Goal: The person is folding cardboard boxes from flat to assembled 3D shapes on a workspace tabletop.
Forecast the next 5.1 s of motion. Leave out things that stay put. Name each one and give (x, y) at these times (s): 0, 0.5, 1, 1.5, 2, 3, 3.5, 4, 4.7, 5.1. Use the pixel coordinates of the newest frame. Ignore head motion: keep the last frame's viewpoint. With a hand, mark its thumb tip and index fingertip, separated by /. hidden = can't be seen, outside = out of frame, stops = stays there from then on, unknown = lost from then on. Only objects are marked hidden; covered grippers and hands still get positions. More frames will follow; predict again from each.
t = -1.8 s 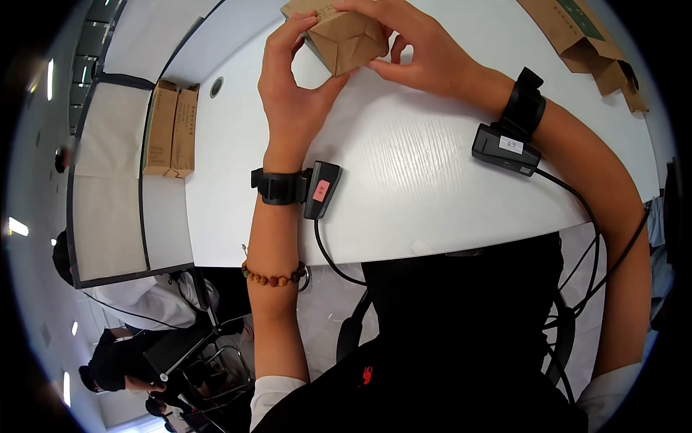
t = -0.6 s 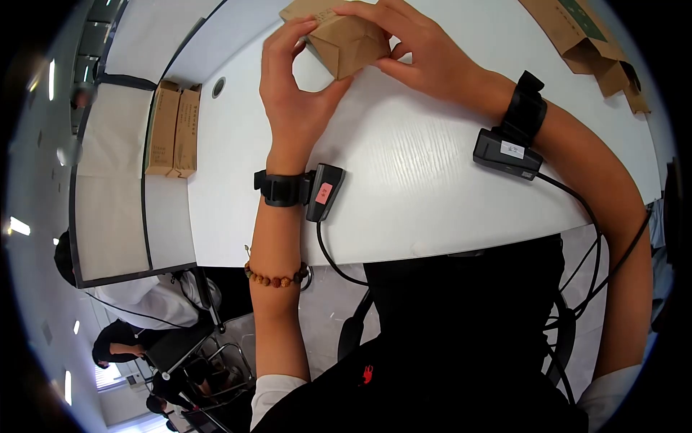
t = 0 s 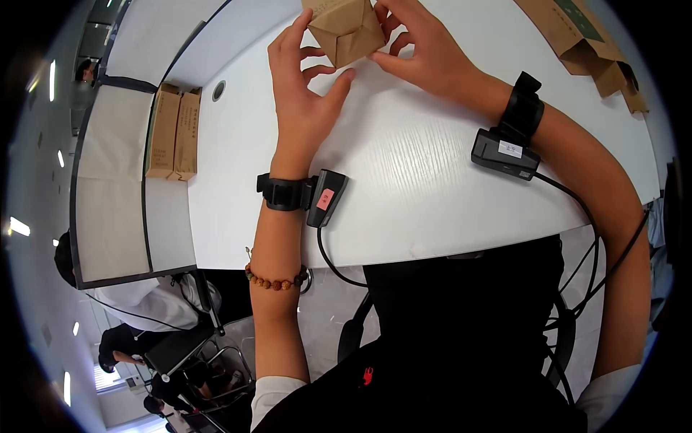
left hand: (353, 73)/(309, 15) (349, 71)/(313, 20) (351, 72)/(297, 14) (351, 72)/(287, 11) (345, 71)/(311, 19) (342, 71)/(306, 21) (348, 70)/(306, 21) (346, 68)/(310, 17) (343, 68)/(302, 18) (343, 66)/(300, 17)
right hand: (382, 54)/outside (378, 52)/outside (381, 53)/outside (383, 55)/outside (381, 53)/outside (378, 54)/outside (375, 56)/outside (374, 56)/outside (374, 56)/(374, 22) (377, 49)/(381, 31)

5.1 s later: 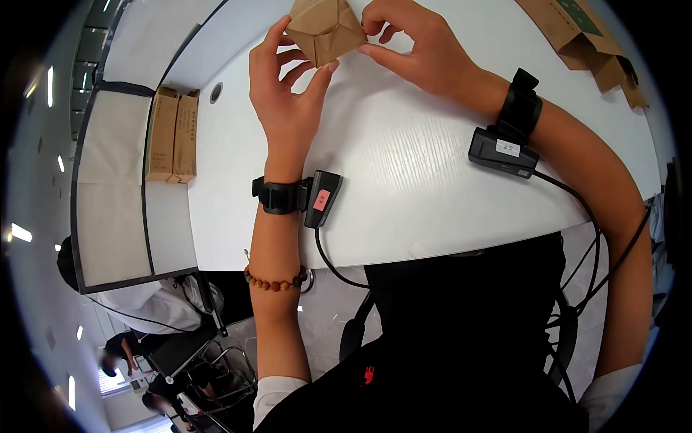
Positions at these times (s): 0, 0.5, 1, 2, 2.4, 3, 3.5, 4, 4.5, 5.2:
brown cardboard box with folded end: (325, 27) (334, 28) (334, 28) (334, 41) (335, 39) (335, 42) (334, 43) (334, 44) (333, 43) (334, 38)
left hand: (336, 65)/(290, 18) (343, 69)/(301, 21) (350, 74)/(305, 29) (306, 85)/(327, 51) (295, 83)/(319, 49) (288, 85)/(305, 47) (297, 90)/(328, 45) (295, 89)/(327, 47) (292, 90)/(326, 47) (342, 85)/(350, 70)
right hand: (369, 47)/(372, 29) (358, 56)/outside (362, 49)/(343, 2) (391, 44)/(358, 41) (397, 40)/(355, 6) (396, 47)/(354, 24) (393, 47)/(353, 26) (391, 51)/(351, 29) (393, 56)/(354, 30) (391, 61)/(354, 29)

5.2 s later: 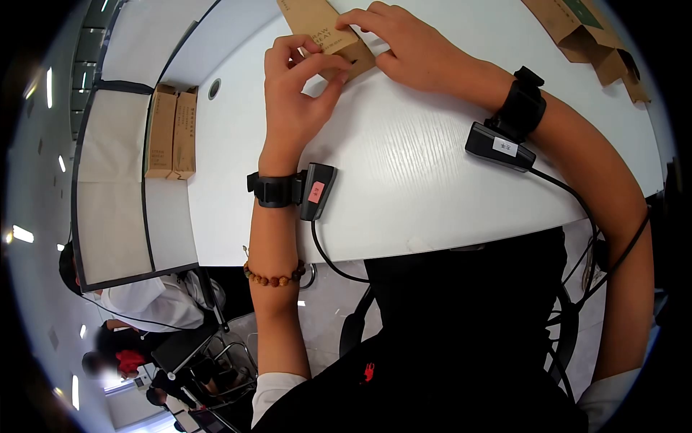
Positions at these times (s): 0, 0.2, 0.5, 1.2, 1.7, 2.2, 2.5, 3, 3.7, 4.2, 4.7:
brown cardboard box with folded end: (327, 31) (326, 30) (324, 31) (326, 31) (328, 33) (327, 35) (326, 35) (334, 40) (306, 43) (230, 61) (141, 124)
left hand: (337, 78)/(344, 62) (341, 75)/(346, 63) (345, 75)/(340, 68) (342, 73)/(336, 71) (339, 66)/(329, 59) (336, 67)/(323, 49) (338, 70)/(322, 49) (312, 76)/(324, 46) (344, 66)/(288, 41) (217, 84)/(195, 83) (135, 147)/(122, 156)
right hand: (385, 53)/(347, 22) (382, 51)/(346, 22) (379, 50)/(344, 22) (374, 55)/(345, 28) (376, 56)/(344, 26) (364, 59)/(339, 30) (369, 58)/(343, 31) (371, 57)/(343, 18) (374, 66)/(333, 31) (378, 59)/(347, 42) (378, 68)/(354, 59)

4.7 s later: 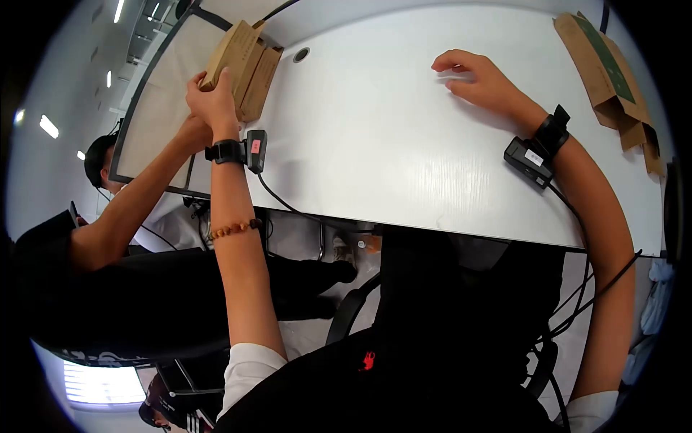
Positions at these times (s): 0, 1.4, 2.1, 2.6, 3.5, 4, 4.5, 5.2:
brown cardboard box with folded end: (231, 56) (234, 80) (241, 71) stops
brown cardboard box with green panel: (605, 76) (605, 76) (605, 76) (611, 70) (397, 12) (406, 35) (407, 42) (406, 42)
left hand: (224, 71)/(205, 75) (233, 106)/(210, 114) (460, 20)/outside (611, 88)/(623, 69) (397, 23)/(388, 14) (418, 32)/(407, 23) (424, 36)/(416, 22) (427, 36)/(422, 19)
right hand: (454, 84)/(438, 71) (459, 79)/(445, 74) (457, 80)/(445, 78) (469, 71)/(462, 72) (452, 80)/(434, 60) (418, 129)/(423, 86) (425, 133)/(421, 84) (431, 82)/(429, 62)

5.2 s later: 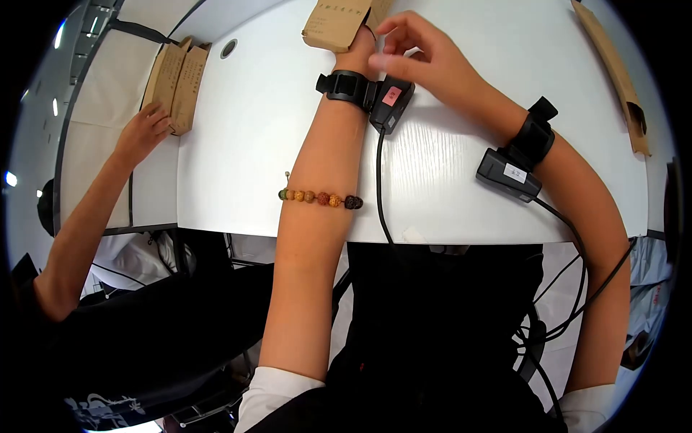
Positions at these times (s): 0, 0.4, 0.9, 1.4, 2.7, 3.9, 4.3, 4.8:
brown cardboard box with green panel: (344, 18) (382, 17) (450, 19) (426, 15) outside outside outside outside
left hand: (371, 9)/outside (383, 3)/outside (401, 4)/outside outside outside outside outside outside
right hand: (379, 68)/(374, 41) outside outside outside (449, 15)/outside (452, 9)/outside (454, 7)/outside (444, 19)/outside

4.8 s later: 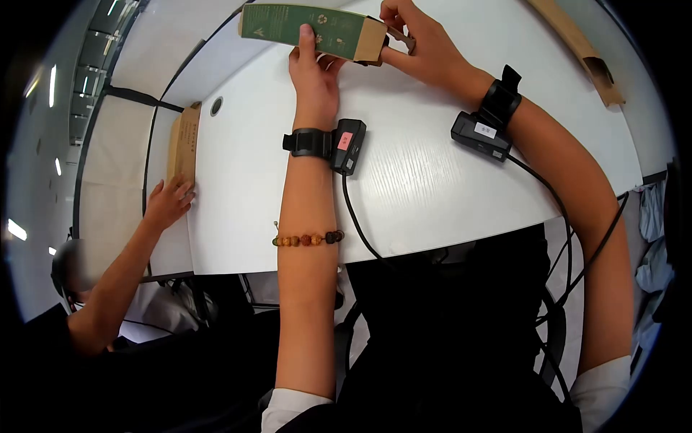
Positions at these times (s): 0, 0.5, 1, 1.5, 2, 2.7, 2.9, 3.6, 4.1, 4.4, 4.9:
brown cardboard box with green panel: (314, 30) (309, 31) (304, 30) (303, 32) (308, 35) (310, 36) (313, 36) (340, 31) (345, 29) (345, 30) (350, 34)
left hand: (301, 30)/(321, 27) (300, 31)/(316, 31) (300, 31)/(319, 26) (294, 32)/(314, 26) (288, 37)/(304, 32) (281, 40)/(304, 25) (282, 38)/(308, 23) (318, 25)/(336, 19) (334, 34)/(327, 13) (322, 44)/(322, 11) (338, 32)/(329, 14)
right hand: (379, 48)/(387, 20) (377, 47)/(376, 22) (381, 50)/(376, 23) (382, 54)/(367, 24) (385, 56)/(349, 19) (391, 43)/(353, 19) (386, 53)/(351, 24) (374, 48)/(355, 13) (382, 37)/outside stops

